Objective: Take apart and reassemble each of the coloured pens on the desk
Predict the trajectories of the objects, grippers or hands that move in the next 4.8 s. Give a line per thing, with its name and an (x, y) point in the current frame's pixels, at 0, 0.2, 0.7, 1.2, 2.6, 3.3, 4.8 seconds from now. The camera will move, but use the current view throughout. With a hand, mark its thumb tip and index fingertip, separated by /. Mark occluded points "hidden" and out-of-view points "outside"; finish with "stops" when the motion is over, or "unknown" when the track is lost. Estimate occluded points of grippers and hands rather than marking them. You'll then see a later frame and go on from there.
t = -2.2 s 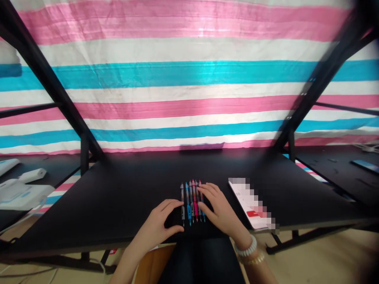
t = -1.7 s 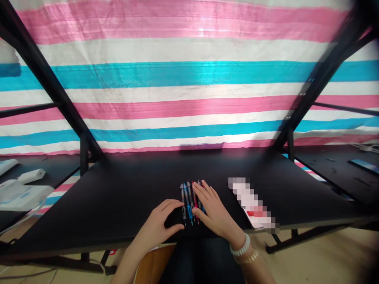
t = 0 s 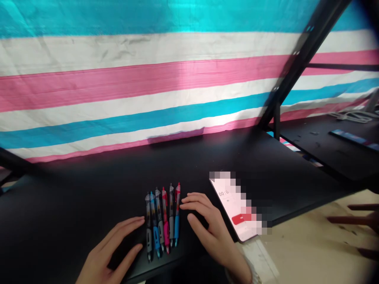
grey-grip clear pen: (149, 226) (149, 226) (149, 226) (148, 230) (148, 217) (147, 220) (147, 222)
left hand: (138, 245)/(142, 223) (137, 243)/(143, 222) (139, 244)/(151, 227) (135, 252)/(152, 243) (132, 230)/(127, 208) (114, 240)/(118, 228) (118, 239)/(121, 232)
right hand: (190, 215)/(179, 210) (191, 214)/(179, 210) (191, 212)/(180, 210) (183, 210)/(174, 208) (170, 219)/(159, 221) (168, 220)/(168, 223) (174, 216)/(176, 214)

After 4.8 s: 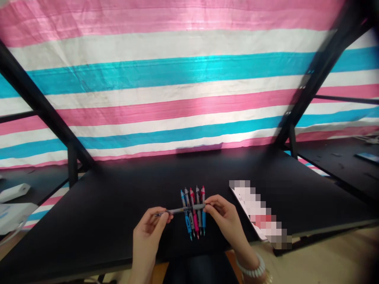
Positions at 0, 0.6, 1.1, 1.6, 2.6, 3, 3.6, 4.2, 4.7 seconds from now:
grey-grip clear pen: (181, 210) (181, 209) (180, 210) (183, 212) (182, 213) (182, 212) (181, 214) (161, 218) (162, 227)
left hand: (167, 213)/(165, 212) (163, 211)/(161, 213) (163, 212)/(162, 213) (168, 214)/(165, 214) (169, 214)/(166, 215) (168, 214)/(165, 214) (169, 213)/(166, 213) (154, 204)/(145, 191) (158, 204)/(154, 196)
right hand: (204, 205)/(204, 206) (220, 202)/(220, 201) (220, 203)/(221, 202) (206, 211)/(204, 211) (205, 210)/(201, 201) (204, 211)/(201, 205) (205, 209)/(208, 226) (206, 210)/(200, 206) (205, 209)/(200, 207)

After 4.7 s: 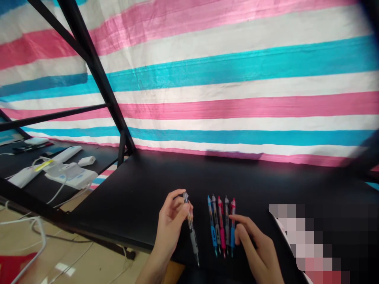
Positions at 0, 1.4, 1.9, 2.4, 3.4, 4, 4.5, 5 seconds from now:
grey-grip clear pen: (191, 228) (170, 210) (168, 212) (176, 205) stops
blue pen: (212, 226) (212, 226) (212, 226) (208, 224) (216, 218) (216, 216) (213, 215) (209, 214)
left hand: (188, 203)/(185, 192) (175, 193)/(174, 184) (172, 192)/(172, 187) (203, 218)/(213, 221) (212, 211)/(219, 220) (210, 214)/(219, 212) (216, 222)/(219, 206) (202, 209)/(199, 208)
right hand: (237, 224)/(230, 219) (236, 226)/(230, 224) (238, 224)/(231, 223) (243, 220)/(233, 220) (237, 222)/(231, 234) (233, 223)/(222, 219) (234, 224)/(225, 223) (235, 221)/(231, 234)

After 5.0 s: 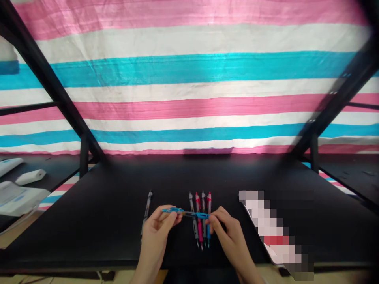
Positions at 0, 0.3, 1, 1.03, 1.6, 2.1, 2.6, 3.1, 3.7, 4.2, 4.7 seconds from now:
left hand: (178, 211)/(176, 210) (176, 213)/(175, 211) (176, 213)/(174, 211) (176, 213)/(174, 211) (175, 212)/(174, 212) (173, 212)/(172, 212) (171, 211)/(170, 214) (172, 211)/(171, 215) (179, 215)/(177, 217) stops
right hand: (210, 215)/(207, 229) (208, 217)/(205, 216) (215, 212)/(214, 227) (215, 212)/(215, 227) (213, 213)/(214, 227) (214, 215)/(213, 215) (229, 215)/(230, 213) (230, 216)/(232, 215) (216, 219)/(216, 219) (214, 217)/(212, 215) (215, 217)/(217, 237)

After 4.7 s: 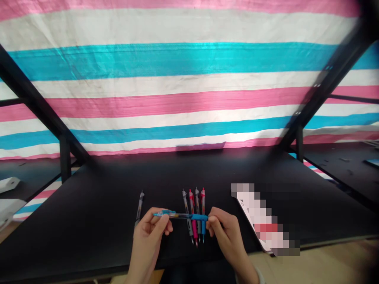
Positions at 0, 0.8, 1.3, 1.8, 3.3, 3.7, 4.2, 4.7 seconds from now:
blue pen: (181, 215) (180, 213) (177, 216) (174, 220) (131, 218) (132, 216) (135, 222) (139, 213)
left hand: (170, 213)/(169, 215) (168, 213)/(167, 216) (167, 211)/(167, 214) (166, 213)/(166, 212) (143, 190)/(139, 183) (145, 189)/(142, 183) (146, 198)/(149, 188) (174, 217)/(185, 207)
right hand: (208, 214)/(211, 234) (205, 214)/(200, 218) (205, 215)/(208, 234) (200, 222)/(206, 238) (210, 215)/(206, 214) (210, 214)/(206, 215) (209, 216)/(206, 217) (210, 212)/(205, 216)

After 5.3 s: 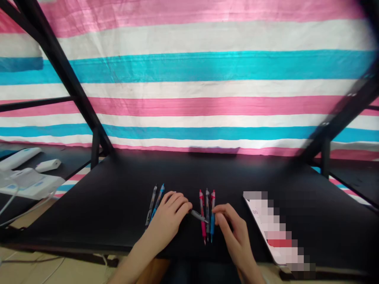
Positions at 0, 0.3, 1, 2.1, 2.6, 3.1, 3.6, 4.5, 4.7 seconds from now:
left hand: (183, 208)/(192, 209) (191, 210)/(199, 210) (184, 204)/(182, 201) (180, 205)/(175, 203) (178, 206)/(175, 203) (171, 204)/(168, 202) (170, 204)/(167, 203) (181, 208)/(177, 205) (180, 208)/(176, 209)
right hand: (217, 213)/(212, 215) (211, 214)/(206, 221) (214, 214)/(210, 214) (216, 212)/(214, 218) (215, 213)/(213, 216) (225, 212)/(225, 211) (230, 213)/(232, 212) (215, 214)/(213, 218) (215, 214)/(211, 226)

